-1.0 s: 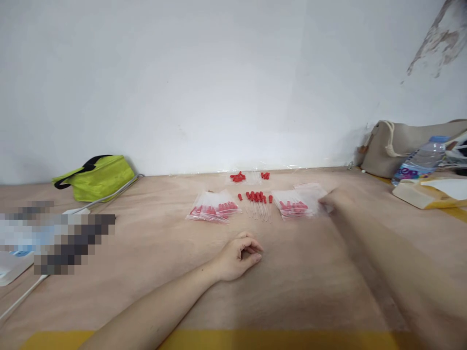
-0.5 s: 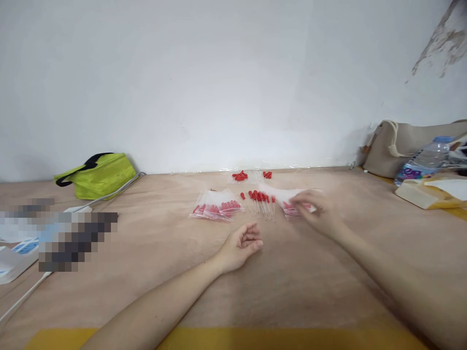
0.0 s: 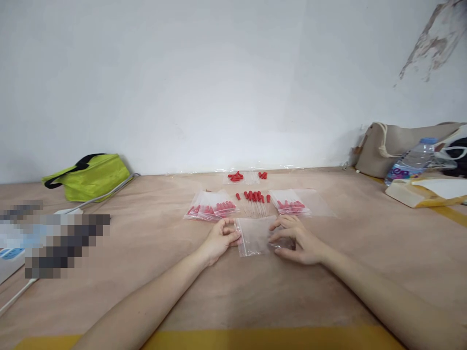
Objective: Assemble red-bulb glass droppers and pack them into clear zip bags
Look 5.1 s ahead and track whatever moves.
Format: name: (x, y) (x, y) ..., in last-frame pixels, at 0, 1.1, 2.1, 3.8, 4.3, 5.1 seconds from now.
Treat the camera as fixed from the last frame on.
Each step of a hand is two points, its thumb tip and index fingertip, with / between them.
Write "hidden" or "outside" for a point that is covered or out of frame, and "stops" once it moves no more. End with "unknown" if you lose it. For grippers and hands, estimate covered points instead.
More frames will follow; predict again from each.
clear zip bag: (258, 236) (273, 247) (274, 247) (264, 241) stops
red-bulb glass dropper: (239, 200) hidden (236, 230) hidden (260, 241) (260, 241)
red-bulb glass dropper: (247, 199) (247, 199) (247, 199) (247, 199) (246, 197) (217, 210)
left hand: (245, 232)/(237, 223) (245, 185)/(241, 182) (230, 221)/(225, 220) unknown
right hand: (277, 250)/(269, 242) (274, 274)/(260, 228) (274, 273)/(260, 229) (294, 263)/(275, 224) stops

